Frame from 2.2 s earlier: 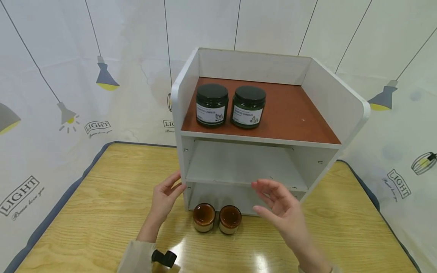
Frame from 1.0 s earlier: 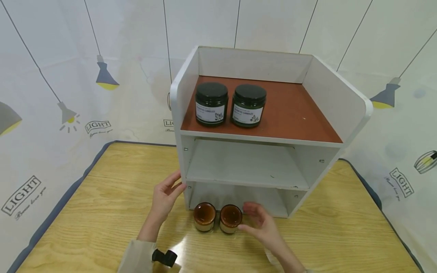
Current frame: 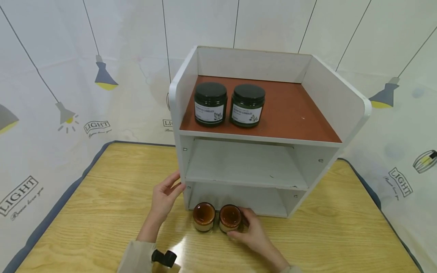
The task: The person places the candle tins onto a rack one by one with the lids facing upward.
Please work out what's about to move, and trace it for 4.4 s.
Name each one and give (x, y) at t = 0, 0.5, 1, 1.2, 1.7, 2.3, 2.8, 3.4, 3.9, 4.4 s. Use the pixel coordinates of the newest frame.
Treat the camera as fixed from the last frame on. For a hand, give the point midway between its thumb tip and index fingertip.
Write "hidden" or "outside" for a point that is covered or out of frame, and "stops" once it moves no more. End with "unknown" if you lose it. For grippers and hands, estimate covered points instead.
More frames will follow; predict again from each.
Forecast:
amber candle jar with tan label: (230, 218) (231, 220) (236, 219) (239, 217) (241, 216) (246, 214) (253, 211) (268, 201) (277, 188) (294, 174)
right hand: (230, 216) (231, 217) (235, 215) (237, 214) (239, 213) (244, 212) (252, 208) (265, 199) (272, 186) (289, 169)

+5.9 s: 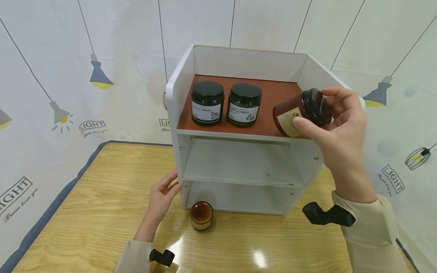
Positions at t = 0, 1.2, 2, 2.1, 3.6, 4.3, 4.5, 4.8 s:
amber candle jar with tan label: (301, 113) (284, 109) (278, 106) stops
right hand: (305, 109) (279, 101) (275, 98) (275, 98) (288, 136) (271, 162) (268, 165) (259, 172)

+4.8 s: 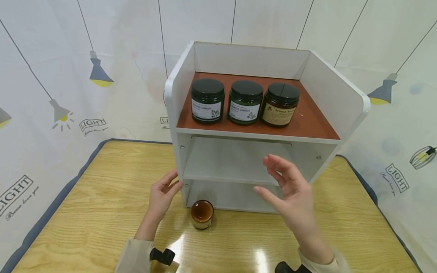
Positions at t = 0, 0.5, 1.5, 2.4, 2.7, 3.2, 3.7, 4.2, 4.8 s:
amber candle jar with tan label: (202, 215) (202, 215) (202, 215) (202, 215) (202, 215) (202, 215) (203, 215) (208, 217) (211, 217)
right hand: (260, 172) (244, 183) (219, 203) (211, 210) (209, 211) (205, 211) (204, 212) (207, 213) (211, 214)

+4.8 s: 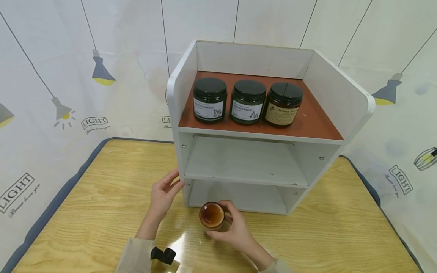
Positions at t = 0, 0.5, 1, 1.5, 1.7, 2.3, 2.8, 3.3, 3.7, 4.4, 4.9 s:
amber candle jar with tan label: (212, 217) (219, 216) (224, 215) (235, 212) (241, 210) (255, 208) (278, 203) (297, 196) (301, 197) (309, 194) (320, 172)
right hand: (212, 213) (218, 212) (224, 212) (234, 209) (240, 207) (254, 204) (273, 198) (292, 191) (298, 189) (307, 185) (321, 164)

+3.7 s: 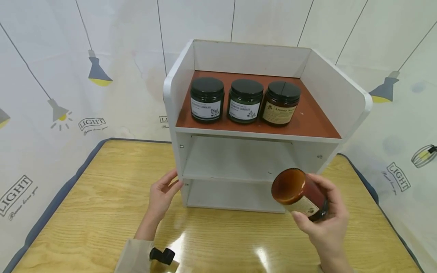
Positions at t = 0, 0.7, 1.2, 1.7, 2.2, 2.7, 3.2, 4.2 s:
amber candle jar with tan label: (300, 196) (307, 193) (318, 171) (330, 138) (328, 118) (325, 110) (321, 109) (317, 107)
right hand: (296, 188) (305, 184) (319, 163) (325, 130) (318, 111) (312, 107) (306, 103) (303, 101)

